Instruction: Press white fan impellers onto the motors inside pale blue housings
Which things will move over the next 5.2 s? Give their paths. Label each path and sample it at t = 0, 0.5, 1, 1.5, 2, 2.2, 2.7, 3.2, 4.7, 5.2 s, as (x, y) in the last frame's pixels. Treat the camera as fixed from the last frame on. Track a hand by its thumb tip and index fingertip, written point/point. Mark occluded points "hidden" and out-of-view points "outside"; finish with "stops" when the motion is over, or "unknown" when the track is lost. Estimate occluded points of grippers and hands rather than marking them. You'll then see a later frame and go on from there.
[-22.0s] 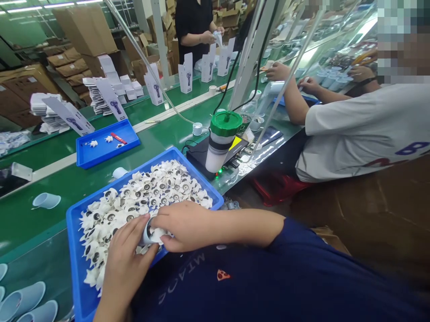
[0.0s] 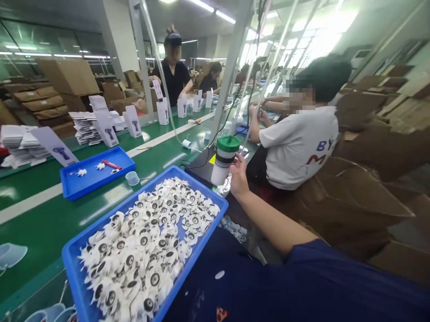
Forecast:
white dispenser bottle with green lid: (224, 159) (216, 159) (229, 150) (239, 165) (231, 165) (226, 162) (235, 163) (230, 163) (202, 158) (222, 156)
pale blue fan housing: (132, 178) (132, 178) (132, 178) (137, 177) outside (26, 296) (48, 234) (9, 305) (185, 265) (122, 275)
right hand: (229, 165)/(231, 153) (214, 175)/(213, 154) (230, 163)/(218, 151) (232, 177)/(231, 168) (226, 172)/(222, 163) (220, 176)/(218, 164) (226, 178)/(229, 169) (221, 178)/(223, 169) (203, 201)/(182, 187) (215, 168)/(209, 162)

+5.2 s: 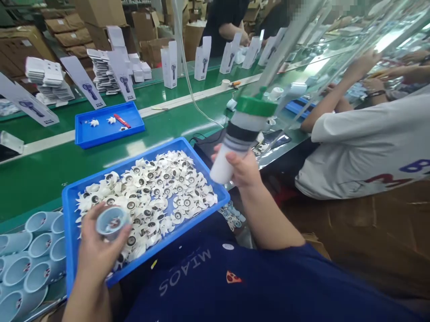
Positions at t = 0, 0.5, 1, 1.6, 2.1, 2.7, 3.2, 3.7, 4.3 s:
pale blue fan housing: (113, 222) (88, 229) (92, 225) (128, 233) (135, 233) (132, 231) (134, 234) (139, 219) (88, 172)
white fan impeller: hidden hidden hidden (152, 212) (153, 213) (152, 210) (137, 229) (139, 216) hidden
left hand: (131, 220)/(106, 203) (108, 229)/(65, 216) (105, 223)/(71, 211) (138, 234)/(125, 214) (145, 236)/(134, 212) (143, 231)/(131, 210) (144, 232)/(135, 212) (146, 224)/(134, 202) (93, 163)/(86, 159)
right hand: (223, 151)/(222, 141) (152, 227)/(147, 201) (150, 222)/(144, 223) (156, 209)/(151, 209) (155, 211)/(150, 207) (153, 208)/(146, 207) (137, 233)/(131, 228) (146, 244)/(141, 215) (198, 218)/(192, 221)

